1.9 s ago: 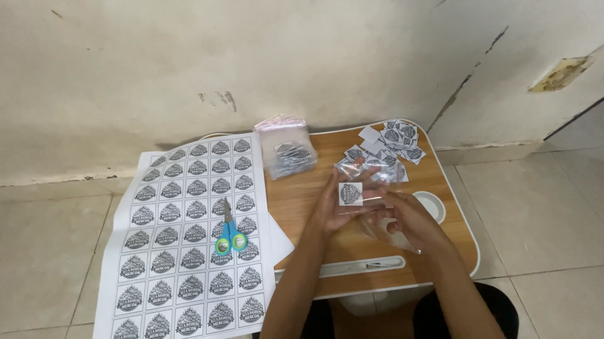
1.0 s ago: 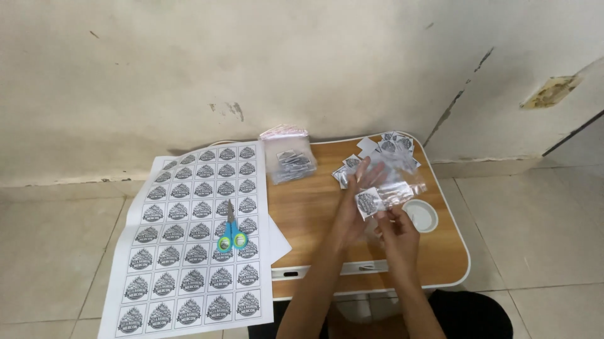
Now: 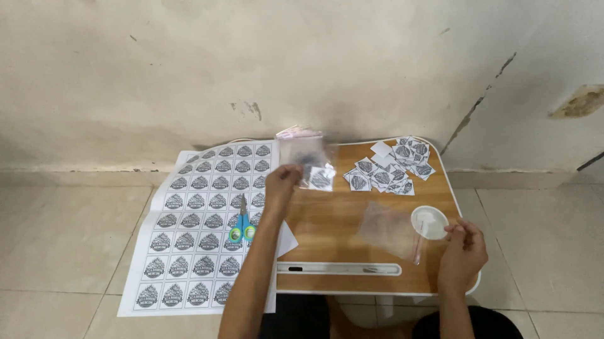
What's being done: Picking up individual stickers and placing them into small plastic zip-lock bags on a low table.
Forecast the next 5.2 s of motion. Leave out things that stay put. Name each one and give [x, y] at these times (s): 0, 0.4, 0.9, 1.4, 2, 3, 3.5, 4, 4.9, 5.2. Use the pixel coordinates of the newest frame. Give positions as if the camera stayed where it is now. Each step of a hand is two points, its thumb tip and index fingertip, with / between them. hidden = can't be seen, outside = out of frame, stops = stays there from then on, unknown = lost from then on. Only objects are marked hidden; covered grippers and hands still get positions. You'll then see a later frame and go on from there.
clear zip-lock bag with sticker: [313, 167] [295, 140] [302, 151] stops
stack of empty clear zip-lock bags: [389, 232] [389, 232] [389, 232] [392, 230] [386, 219] [383, 214] [384, 208] [377, 197] [366, 193] [364, 194]
left hand: [300, 171]/[301, 169] [280, 145]/[281, 149] [300, 151]/[294, 144] [380, 228]/[366, 220] [368, 215]/[370, 204] [356, 201]/[359, 203] [354, 199]/[363, 196] [367, 202]/[367, 201] [366, 200]/[359, 211] [365, 203]/[359, 211]
right hand: [460, 231]/[458, 221] [453, 234]/[454, 224] [426, 232]/[430, 220] [413, 234]/[423, 230] [415, 231]/[424, 223] [404, 231]/[402, 225] [403, 225]/[400, 225] [390, 211]/[389, 209] [381, 215]/[377, 212] [376, 213]/[377, 209]

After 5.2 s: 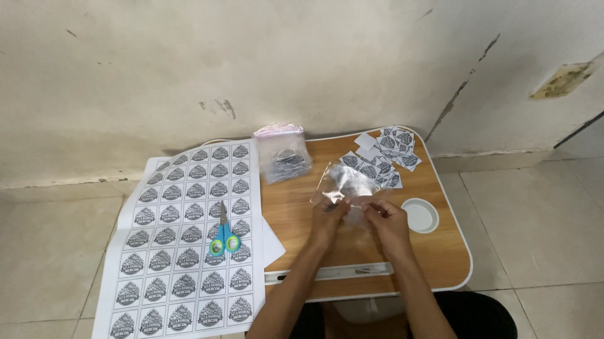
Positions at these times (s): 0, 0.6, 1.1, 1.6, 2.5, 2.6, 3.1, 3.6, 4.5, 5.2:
stack of empty clear zip-lock bags: [347, 191] [347, 193] [346, 194] [348, 196] [352, 190] [352, 190] [350, 191] [356, 191] [347, 217] [347, 217]
left hand: [350, 198]/[344, 207] [355, 200]/[350, 206] [356, 202]/[353, 205] [359, 206]/[358, 205] [352, 198]/[353, 205] [352, 198]/[353, 207] [351, 198]/[352, 203] [357, 199]/[347, 190] [365, 195]/[362, 192] [388, 205]/[387, 194]
right hand: [362, 208]/[362, 204] [368, 200]/[398, 187] [369, 198]/[373, 197] [363, 205]/[366, 200] [368, 203]/[366, 200] [366, 203]/[364, 201] [367, 206]/[364, 202] [367, 202]/[369, 203] [382, 218]/[394, 190] [414, 212]/[390, 195]

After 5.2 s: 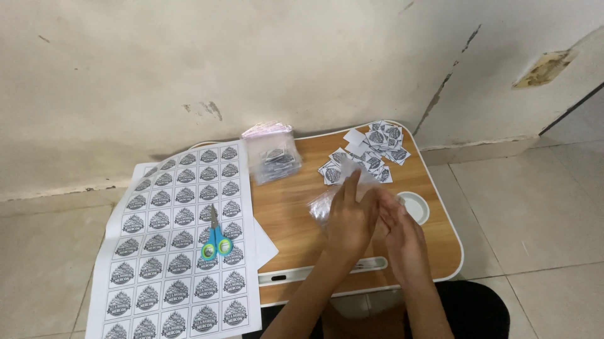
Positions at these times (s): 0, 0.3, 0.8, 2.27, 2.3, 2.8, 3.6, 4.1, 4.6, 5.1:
clear zip-lock bag: [355, 184] [367, 189] [385, 197] [333, 190] [332, 190] [334, 188] [341, 194] [344, 193] [345, 195] [352, 194]
square black-and-white logo sticker: hidden hidden hidden hidden hidden [372, 165] [349, 196] [339, 184] [340, 183] [361, 187]
left hand: [377, 204]/[376, 192] [386, 211]/[383, 191] [404, 220]/[399, 215] [307, 175]/[304, 160] [307, 175]/[304, 161] [309, 173]/[306, 158] [322, 175]/[320, 159] [325, 176]/[328, 159] [329, 178]/[336, 160] [326, 168]/[330, 159]
right hand: [402, 209]/[379, 193] [415, 204]/[378, 188] [429, 197]/[386, 180] [374, 171]/[371, 167] [372, 169]/[368, 166] [366, 170]/[371, 168] [361, 212]/[356, 199] [364, 194]/[350, 194] [352, 201]/[347, 192] [378, 210]/[375, 197]

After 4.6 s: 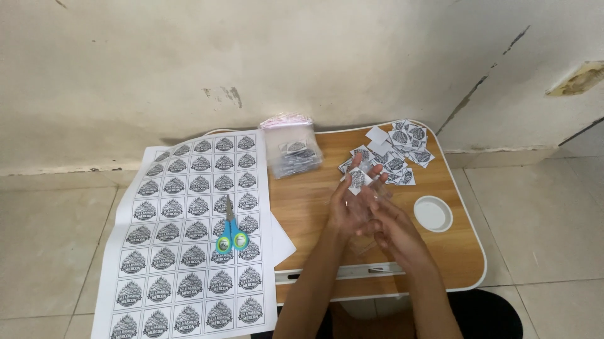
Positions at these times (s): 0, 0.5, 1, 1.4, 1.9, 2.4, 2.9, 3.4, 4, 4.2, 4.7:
clear zip-lock bag: [363, 194] [370, 193] [375, 199] [379, 197] [379, 181] [384, 180] [399, 185] [419, 188] [327, 134] [286, 124] [288, 142]
square black-and-white logo sticker: [359, 181] [380, 186] [378, 185] [375, 185] [355, 173] [363, 173] [380, 188] [401, 198] [316, 146] [280, 138] [287, 147]
left hand: [347, 175]/[354, 156] [344, 164]/[349, 155] [360, 177]/[367, 171] [368, 181]/[372, 171] [350, 175]/[348, 165] [341, 169]/[350, 168] [379, 185]/[369, 185] [388, 191]/[392, 187] [300, 148]/[302, 150] [266, 139]/[268, 141] [274, 139]/[255, 130]
right hand: [373, 202]/[366, 191] [397, 212]/[394, 198] [392, 220]/[386, 196] [390, 222]/[381, 195] [422, 203]/[431, 193] [394, 209]/[393, 198] [412, 204]/[421, 192] [424, 213]/[417, 209] [424, 220]/[423, 207] [419, 221]/[416, 209] [418, 218]/[414, 209]

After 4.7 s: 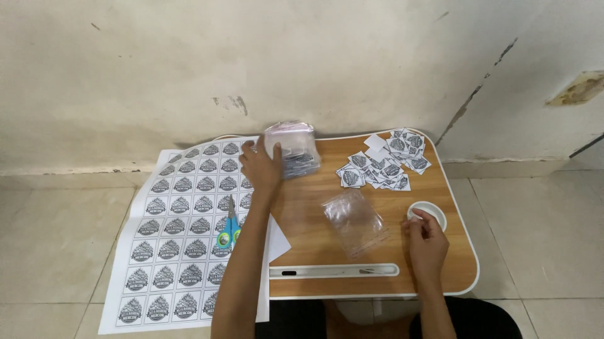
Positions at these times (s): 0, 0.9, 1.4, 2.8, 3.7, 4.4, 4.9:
stack of empty clear zip-lock bags: [355, 222] [359, 215] [348, 205] [335, 195] stops
clear zip-lock bag: hidden hidden hidden [367, 209] [377, 212] [383, 212] [395, 227]
left hand: [279, 146]/[262, 136] [326, 203]/[324, 201] [323, 194]/[326, 189] [376, 238]/[366, 226] [371, 241]/[372, 230] [395, 239]/[396, 233] [407, 257]/[412, 248]
right hand: [414, 221]/[411, 213] [416, 219]/[408, 212] [408, 220]/[402, 214] [374, 225]/[369, 226] [402, 247]/[382, 234] [441, 233]/[400, 215] [449, 236]/[406, 214]

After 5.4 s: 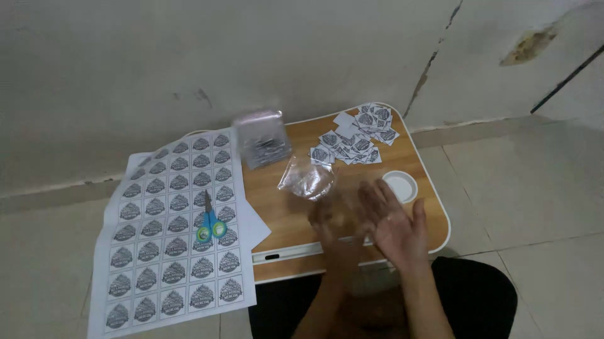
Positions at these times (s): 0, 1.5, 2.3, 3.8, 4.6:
clear zip-lock bag: [347, 215] [354, 205] [361, 195] [320, 180] [323, 183]
square black-and-white logo sticker: hidden hidden hidden [346, 141] [360, 175]
left hand: [371, 225]/[327, 199] [352, 196]/[351, 196] [341, 188]/[351, 176] [295, 163]/[300, 152] [294, 162]/[299, 151]
right hand: [422, 199]/[378, 181] [373, 201]/[356, 196] [393, 188]/[374, 177] [336, 146]/[340, 144] [367, 183]/[375, 167]

